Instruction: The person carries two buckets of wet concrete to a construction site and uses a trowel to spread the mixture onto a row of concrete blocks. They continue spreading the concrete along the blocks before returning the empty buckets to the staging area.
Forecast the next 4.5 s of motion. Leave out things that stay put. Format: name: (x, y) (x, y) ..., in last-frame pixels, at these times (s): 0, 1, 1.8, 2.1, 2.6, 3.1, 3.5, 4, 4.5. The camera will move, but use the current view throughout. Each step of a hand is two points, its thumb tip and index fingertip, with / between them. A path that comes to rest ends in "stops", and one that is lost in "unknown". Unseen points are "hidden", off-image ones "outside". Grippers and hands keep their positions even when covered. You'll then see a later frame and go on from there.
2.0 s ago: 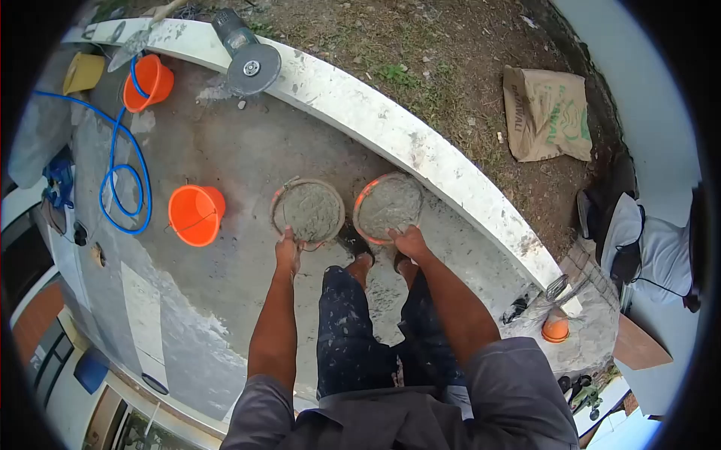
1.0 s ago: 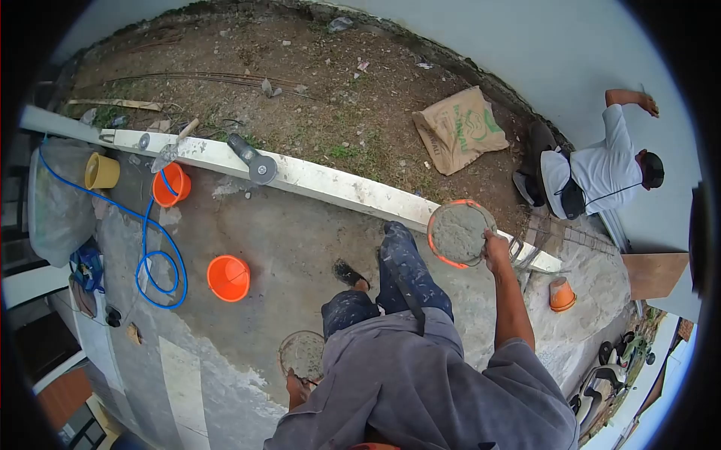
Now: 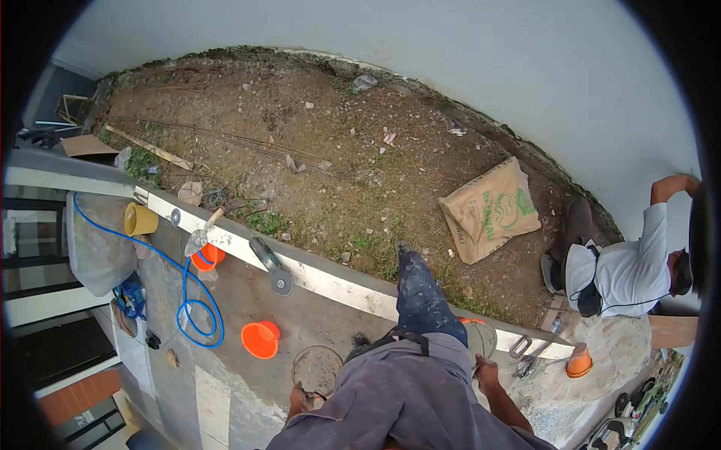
orange bucket of wet concrete: (318, 371) (289, 195) (201, 125) (189, 127) (145, 120) (118, 115) (111, 114) (103, 113) (97, 109)
orange bucket of wet concrete: (478, 340) (458, 147) (276, 52) (239, 49) (192, 54) (164, 65) (145, 66) (129, 72) (121, 75)
left hand: (298, 374)/(302, 379) (289, 213)/(299, 227) (213, 149)/(221, 149) (201, 149)/(204, 147) (151, 136)/(156, 136) (122, 127)/(125, 128) (115, 122)/(118, 123) (105, 121)/(107, 122) (98, 117)/(99, 117)
right hand: (477, 355)/(476, 365) (470, 142)/(472, 154) (292, 34)/(291, 37) (248, 33)/(247, 36) (198, 40)/(197, 42) (169, 51)/(168, 54) (149, 54)/(148, 56) (131, 62)/(131, 64) (124, 65)/(123, 67)

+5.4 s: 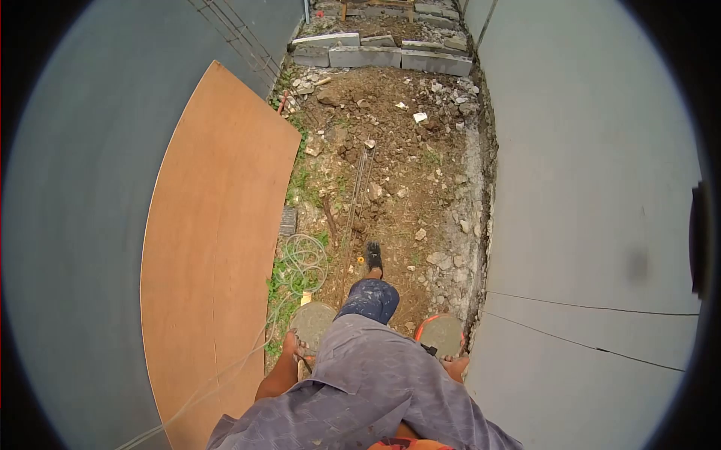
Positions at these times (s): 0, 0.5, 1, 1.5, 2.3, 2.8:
orange bucket of wet concrete: (313, 326) (335, 211) (342, 127) (347, 87) stops
orange bucket of wet concrete: (439, 336) (466, 224) (453, 136) (436, 62) (373, 36) (339, 49)
left hand: (293, 326)/(297, 330) (318, 203)/(321, 210) (329, 114)/(332, 118) (337, 82)/(342, 84) (342, 73)/(348, 80) (258, 12)/(250, 14)
right hand: (464, 350)/(458, 352) (491, 224)/(478, 228) (472, 124)/(468, 126) (449, 44)/(447, 45) (368, 14)/(370, 15) (327, 27)/(330, 28)

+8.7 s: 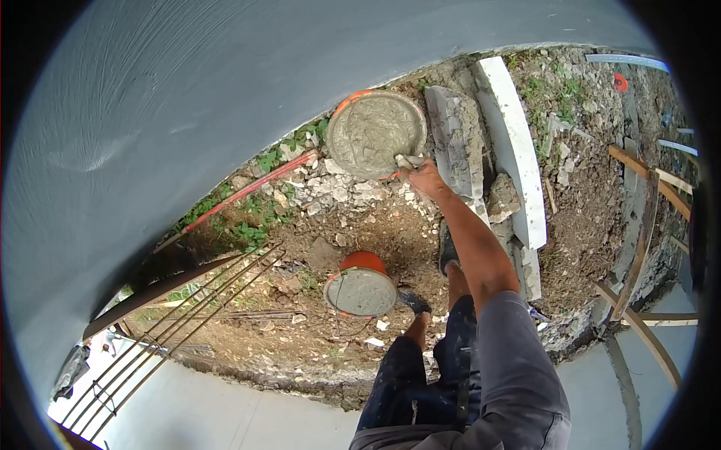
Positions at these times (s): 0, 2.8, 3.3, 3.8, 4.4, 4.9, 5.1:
wooden-handled trowel: (385, 152) hidden hidden (401, 145) (507, 134) (502, 227) (496, 228)

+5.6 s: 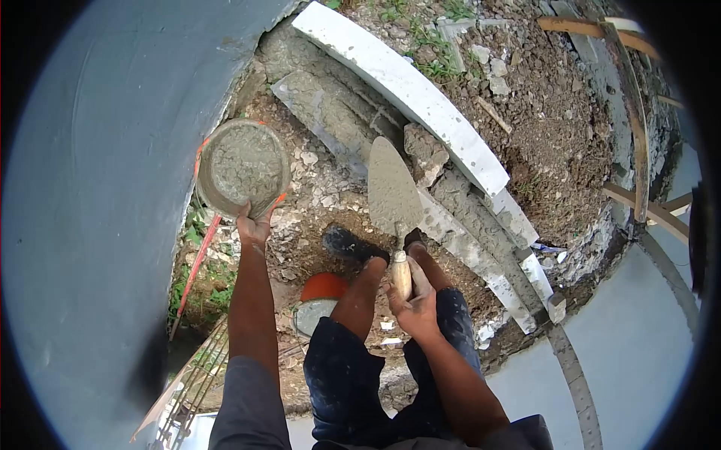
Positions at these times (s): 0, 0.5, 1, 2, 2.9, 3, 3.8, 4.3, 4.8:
orange bucket of wet concrete: (242, 169) (265, 189) (339, 235) (335, 211) (336, 216) (339, 216) (339, 220) (346, 217) (339, 219)
wooden-handled trowel: (394, 199) (386, 200) (446, 215) (390, 118) (391, 206) (396, 183) (384, 204) (384, 217) (394, 182)
left hand: (248, 201)/(253, 192) (266, 232)/(264, 229) (320, 287)/(307, 271) (333, 259)/(315, 241) (329, 263)/(316, 243) (330, 263)/(316, 244) (338, 262)/(321, 241) (332, 259)/(316, 241) (343, 259)/(329, 243)
right hand: (389, 286)/(406, 259) (386, 285)/(400, 258) (479, 293)/(487, 259) (436, 193)/(436, 165) (442, 253)/(436, 228) (442, 244)/(439, 216) (438, 224)/(426, 211) (446, 255)/(435, 232) (461, 238)/(446, 209)

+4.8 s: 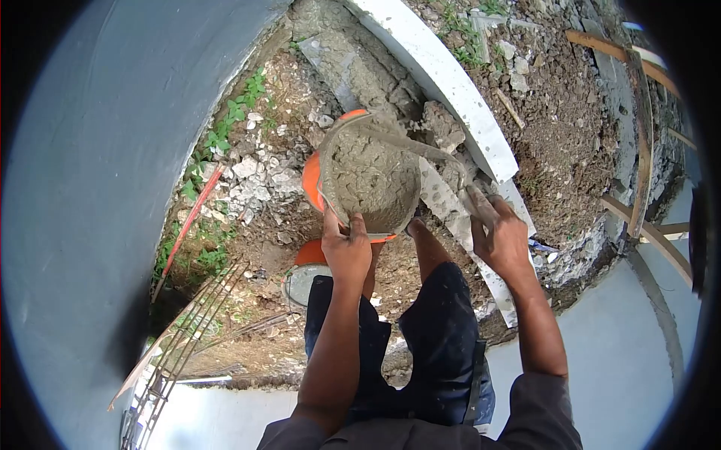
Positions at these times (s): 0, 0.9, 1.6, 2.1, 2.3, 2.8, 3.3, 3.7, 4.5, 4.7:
orange bucket of wet concrete: (363, 177) (369, 174) (368, 173) (366, 177) (368, 175) (368, 175) (368, 247) outside (258, 348) (221, 364)
wooden-handled trowel: (419, 150) (405, 187) (403, 131) (394, 189) (390, 199) (413, 117) (394, 238) (513, 374) (583, 313) (482, 126)
left hand: (357, 220)/(342, 203) (341, 201)/(328, 196) (359, 205)/(338, 196) (366, 212)/(344, 198) (352, 202)/(337, 195) (345, 197)/(332, 191) (327, 291)/(313, 241) unknown
right hand: (477, 213)/(467, 182) (463, 230)/(450, 206) (465, 178)/(449, 153) (434, 201)/(427, 195) (432, 229)/(417, 211) (457, 160)/(449, 169) (442, 286)/(434, 253) (537, 411)/(541, 365) (533, 418)/(539, 366) (491, 235)/(497, 218)

